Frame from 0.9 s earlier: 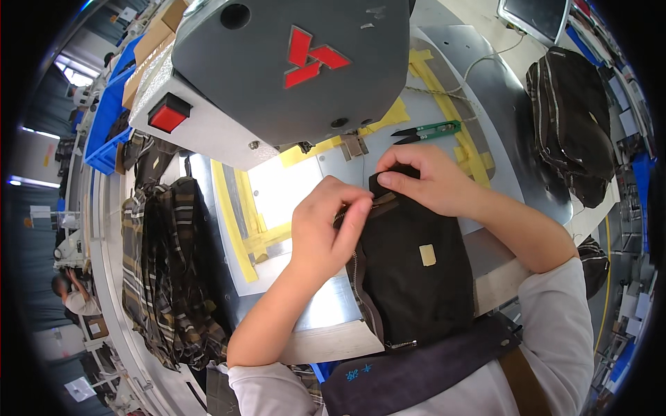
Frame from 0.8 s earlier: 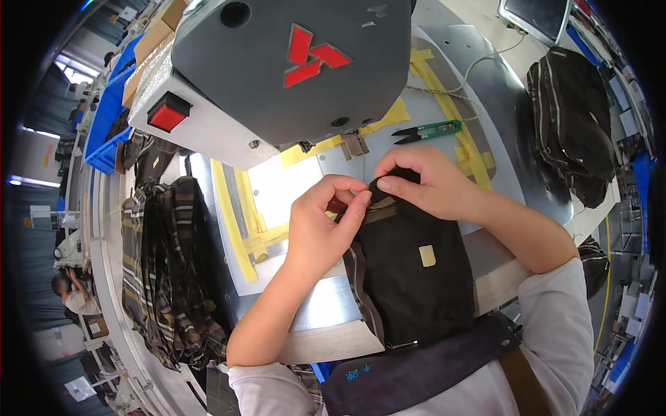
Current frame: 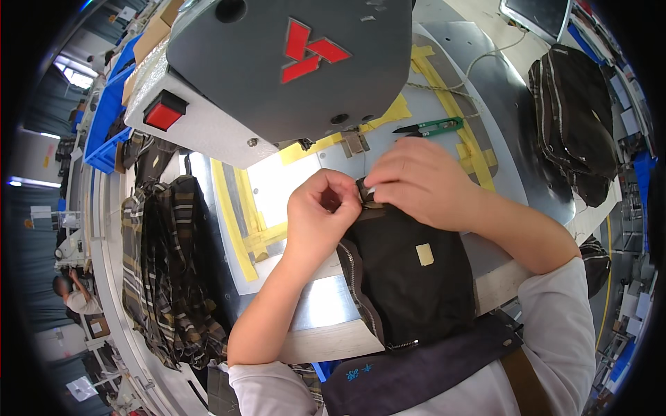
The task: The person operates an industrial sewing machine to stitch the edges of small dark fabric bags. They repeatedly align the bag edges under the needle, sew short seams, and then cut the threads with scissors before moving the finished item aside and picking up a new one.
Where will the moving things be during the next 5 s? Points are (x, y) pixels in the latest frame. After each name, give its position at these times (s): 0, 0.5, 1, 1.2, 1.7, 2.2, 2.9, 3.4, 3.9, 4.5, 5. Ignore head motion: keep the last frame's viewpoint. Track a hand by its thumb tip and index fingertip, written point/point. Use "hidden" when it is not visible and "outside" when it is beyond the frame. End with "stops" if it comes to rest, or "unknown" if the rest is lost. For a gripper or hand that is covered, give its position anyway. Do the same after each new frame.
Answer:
left hand: (355, 194)/(353, 191) (355, 195)/(351, 191) (361, 196)/(357, 194) (362, 200)/(358, 194) (364, 200)/(362, 190) (372, 210)/(377, 207) (359, 209)/(356, 206) (359, 214)/(359, 206) (363, 209)/(364, 199) (370, 202)/(365, 195) (374, 208)/(365, 202)
right hand: (386, 198)/(381, 195) (389, 203)/(386, 203) (392, 199)/(389, 193) (394, 192)/(391, 187) (385, 204)/(387, 206) (386, 193)/(388, 189) (393, 211)/(388, 208) (387, 206)/(386, 204) (386, 212)/(383, 203) (388, 192)/(390, 183) (382, 202)/(386, 189)

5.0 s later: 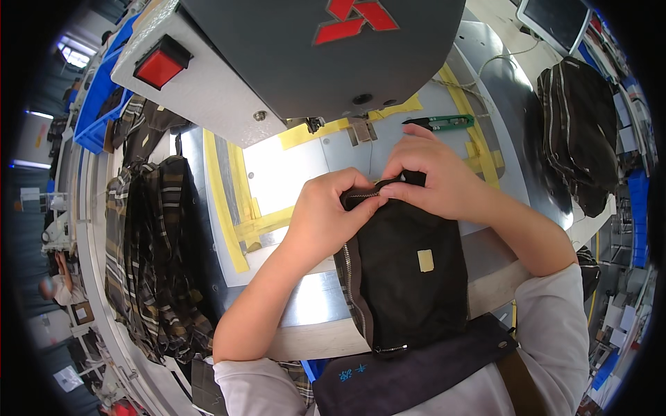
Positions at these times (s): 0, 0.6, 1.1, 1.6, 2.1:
left hand: (377, 201)/(368, 194) (376, 198)/(369, 191) (378, 200)/(367, 196) (376, 203)/(366, 198) (364, 206)/(371, 192)
right hand: (387, 195)/(392, 182) (393, 194)/(399, 185) (389, 195)/(397, 183) (392, 195)/(393, 185) (403, 200)/(412, 202)

